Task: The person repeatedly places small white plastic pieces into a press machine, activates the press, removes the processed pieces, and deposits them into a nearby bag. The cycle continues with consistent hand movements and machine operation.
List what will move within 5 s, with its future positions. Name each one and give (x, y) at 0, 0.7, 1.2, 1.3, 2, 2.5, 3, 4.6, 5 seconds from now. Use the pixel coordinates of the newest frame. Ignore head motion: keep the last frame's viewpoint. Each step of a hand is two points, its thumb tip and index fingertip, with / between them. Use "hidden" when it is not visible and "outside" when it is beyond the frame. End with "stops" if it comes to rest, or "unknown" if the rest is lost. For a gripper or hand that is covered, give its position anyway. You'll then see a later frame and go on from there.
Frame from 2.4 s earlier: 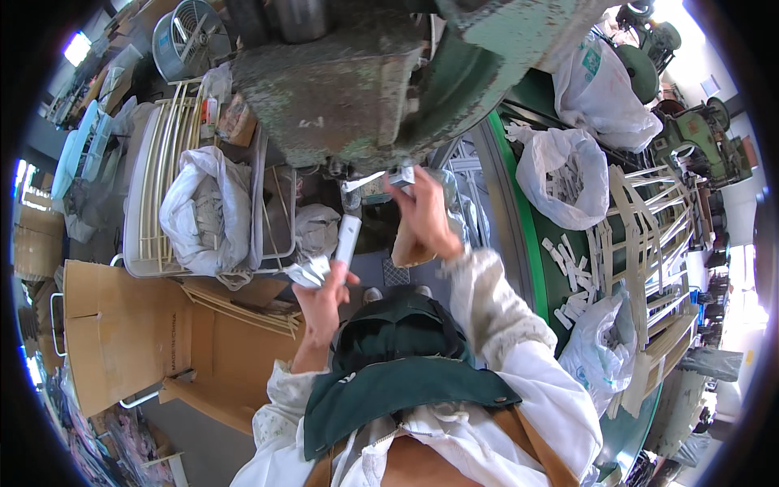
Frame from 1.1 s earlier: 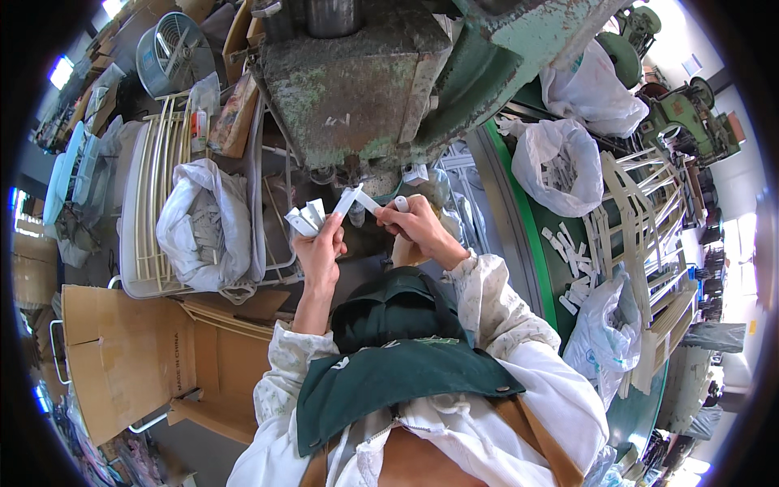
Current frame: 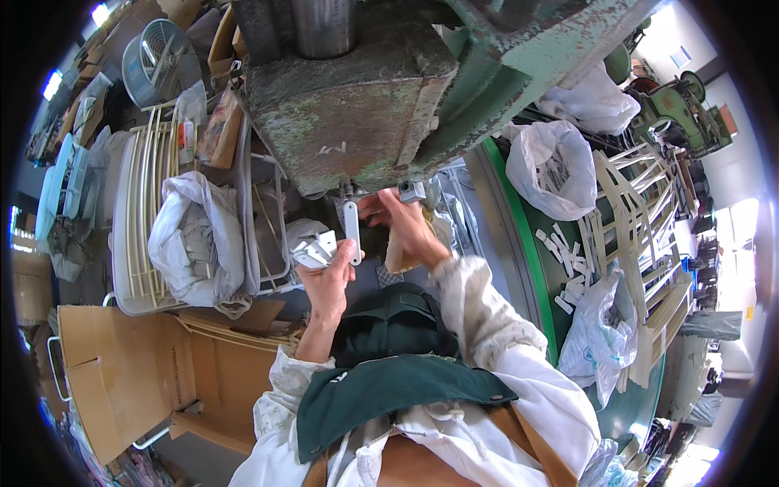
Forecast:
bunch of white brackets: (314, 251) (325, 235) (331, 235) (330, 235) (311, 239) (314, 230) (314, 215) (318, 210) (313, 214)
white rounded strip: (352, 231) (360, 222) (365, 220) (364, 221) (363, 222) (363, 222) (363, 222) (376, 213) (371, 220)
white bracket: hidden hidden hidden hidden (333, 232) (338, 227) (339, 214) (353, 208) (344, 220)
left hand: (354, 239)/(355, 241) (358, 229)/(361, 231) (362, 231)/(363, 233) (362, 230)/(364, 231) (333, 237)/(342, 234) (336, 233)/(342, 233) (339, 219)/(344, 218) (346, 216)/(350, 223) (341, 221)/(344, 225)
right hand: (378, 196)/(369, 197) (371, 187)/(376, 176) (368, 182)/(372, 169) (368, 184)/(371, 170) (373, 188)/(374, 173) (365, 191)/(366, 193) (362, 191)/(361, 194) (376, 218)/(379, 234) (374, 223)/(376, 237)

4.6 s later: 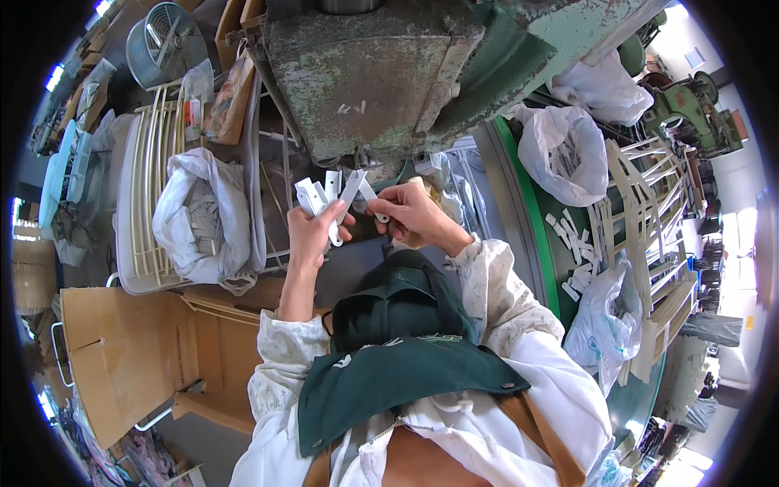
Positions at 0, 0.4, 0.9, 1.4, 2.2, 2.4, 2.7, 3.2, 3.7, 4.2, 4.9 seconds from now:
bunch of white brackets: (313, 197) (308, 202) (303, 237) (287, 303) (305, 387) (305, 386) (302, 387) (286, 365) (291, 256) (330, 197) (331, 210)
white rounded strip: hidden hidden hidden hidden hidden hidden hidden (186, 206) (295, 221) (379, 200) (383, 202)
left hand: (341, 203)/(345, 209) (336, 208)/(340, 212) (324, 233)/(327, 232) (299, 294)/(304, 292) (307, 376)/(311, 374) (308, 375)/(311, 372) (308, 378)/(310, 376) (293, 353)/(295, 355) (314, 242)/(315, 239) (355, 192)/(354, 202) (358, 201)/(351, 215)
right hand: (372, 204)/(375, 220) (369, 209)/(372, 223) (546, 155)/(537, 160) (304, 248)/(295, 243) (232, 215)/(223, 209) (224, 227)/(220, 223) (229, 231)/(227, 228) (200, 208)/(201, 211) (331, 231)/(328, 240) (382, 193)/(380, 206) (362, 185)/(359, 172)

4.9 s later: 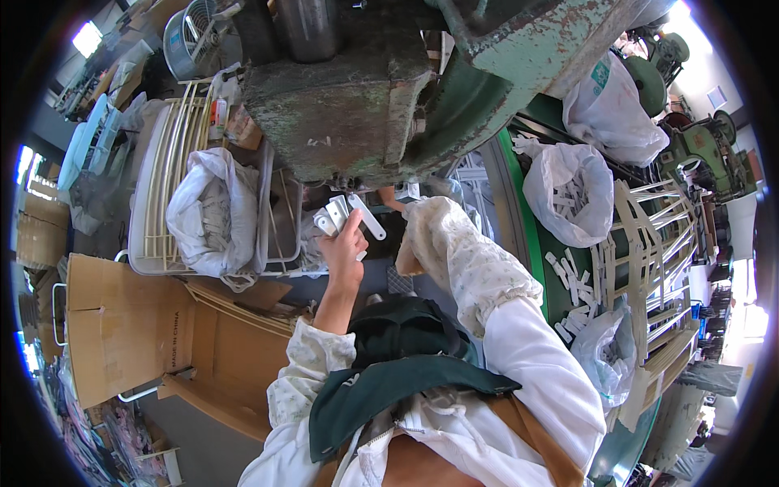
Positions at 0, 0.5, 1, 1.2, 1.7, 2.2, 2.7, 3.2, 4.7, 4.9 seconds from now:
bunch of white brackets: (331, 218) (314, 230) (312, 238) (330, 239) (316, 206) (312, 215) (298, 234) (330, 229) (314, 221) (313, 216)
white rounded strip: (368, 217) (360, 215) (360, 215) (360, 215) (359, 211) (361, 213) (487, 183) hidden hidden hidden
white bracket: hidden (345, 229) (345, 231) (358, 248) (346, 206) (345, 212) (466, 167) hidden hidden hidden
left hand: (358, 213)/(349, 225) (334, 227)/(345, 227) (337, 235)/(345, 231) (351, 244)/(363, 245) (345, 208)/(346, 210) (340, 219)/(339, 225) (324, 228)/(328, 238) (357, 223)/(361, 229) (323, 220)/(338, 223) (324, 218)/(338, 226)
right hand: (374, 198)/(372, 185) (387, 198)/(387, 193) (361, 218)/(362, 206) (369, 236)/(365, 226) (371, 228)/(373, 236) (370, 225)/(370, 238) (483, 196)/(475, 198) (378, 208)/(379, 203) (385, 193)/(385, 184) (366, 193)/(366, 187)

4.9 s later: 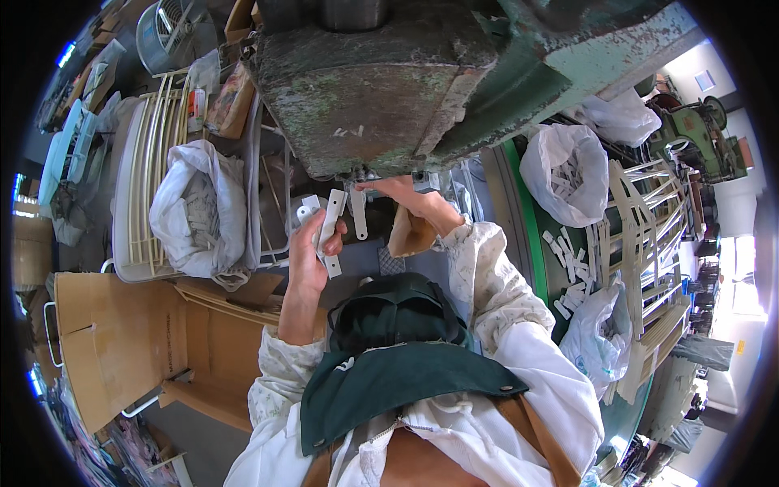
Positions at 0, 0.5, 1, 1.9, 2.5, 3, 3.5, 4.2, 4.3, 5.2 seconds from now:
bunch of white brackets: (308, 209) (314, 207) (295, 227) (318, 219) (301, 218) (316, 198) (309, 206) (341, 220) (373, 224) (326, 210)
white bracket: (332, 215) (335, 209) (316, 231) (340, 211) (335, 202) (346, 194) (344, 199) hidden hidden hidden
white rounded strip: hidden hidden hidden hidden hidden hidden (405, 219) (522, 211) (410, 238) (360, 204)
left hand: (321, 211)/(336, 218) (325, 209)/(335, 215) (305, 229)/(320, 227) (334, 222)/(339, 214) (331, 218)/(339, 222) (340, 200)/(344, 207) (338, 204)/(338, 210) (370, 223)/(373, 224) (395, 233)/(395, 230) (357, 211)/(358, 211)
right hand: (363, 181)/(363, 174) (377, 174)/(381, 169) (376, 172)/(377, 163) (364, 185)/(365, 175) (364, 213)/(370, 212) (367, 209)/(366, 221) (374, 212)/(371, 224) (532, 170)/(517, 176) (433, 182)/(415, 196) (379, 168)/(380, 163)

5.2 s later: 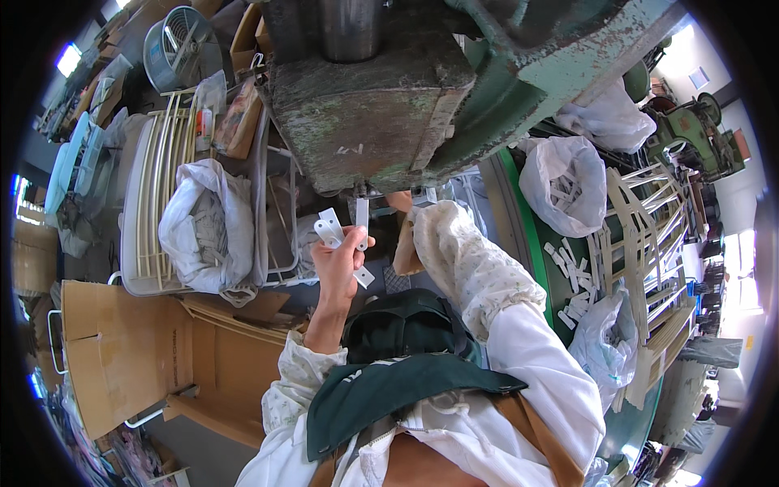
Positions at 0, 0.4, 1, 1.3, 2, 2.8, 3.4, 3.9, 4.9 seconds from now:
bunch of white brackets: (329, 228) (326, 235) (350, 264) (321, 261) (317, 225) (340, 293) (319, 372) (327, 394) (347, 258)
white bracket: hidden hidden (360, 258) (350, 241) (344, 218) hidden hidden hidden hidden
left hand: (358, 228)/(360, 229) (355, 234)/(355, 237) (356, 261)/(376, 263) (340, 254)/(353, 258) (337, 224)/(342, 238) (333, 269)/(349, 263) (304, 366)/(308, 358) (314, 392)/(316, 383) (366, 249)/(368, 247)
right hand: (380, 188)/(381, 184) (385, 192)/(385, 185) (367, 239)/(368, 235) (367, 222)/(368, 224) (366, 236)/(363, 249) (480, 191)/(473, 194) (235, 205)/(232, 203) (231, 223)/(230, 222) (379, 248)/(373, 245)

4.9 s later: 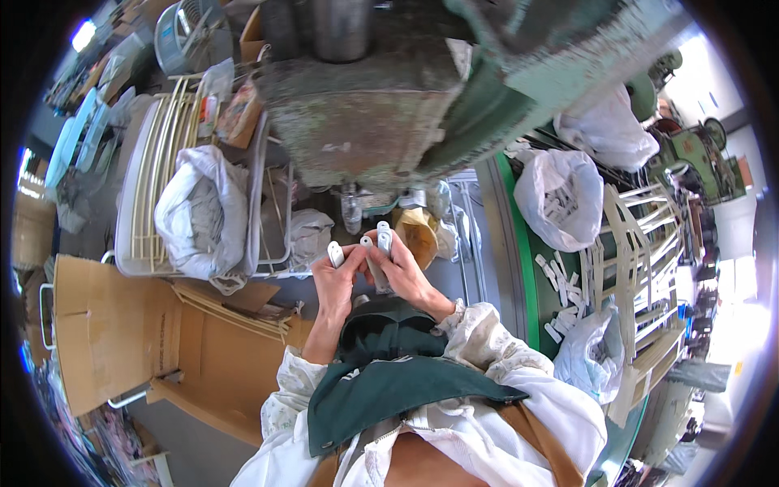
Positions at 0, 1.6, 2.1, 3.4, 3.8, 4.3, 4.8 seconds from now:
bunch of white brackets: (336, 254) (328, 240) (369, 253) (331, 204) (328, 209) (314, 212) (324, 226)
white rounded strip: (371, 258) (360, 222) (360, 222) (361, 216) (364, 216) (361, 216) hidden
bunch of white rounded strips: (385, 237) hidden (389, 254) (382, 216) (384, 215) (383, 217) (377, 214)
left hand: (356, 247)/(358, 245) (330, 230)/(341, 229) (343, 254)/(351, 255) (346, 215)/(357, 230) (343, 219)/(354, 232) (334, 221)/(342, 232) (343, 234)/(353, 238)
right hand: (369, 246)/(363, 243) (356, 211)/(356, 203) (381, 266)/(374, 249) (365, 223)/(366, 238) (367, 224)/(368, 237) (363, 223)/(364, 235) (538, 211)/(533, 212)

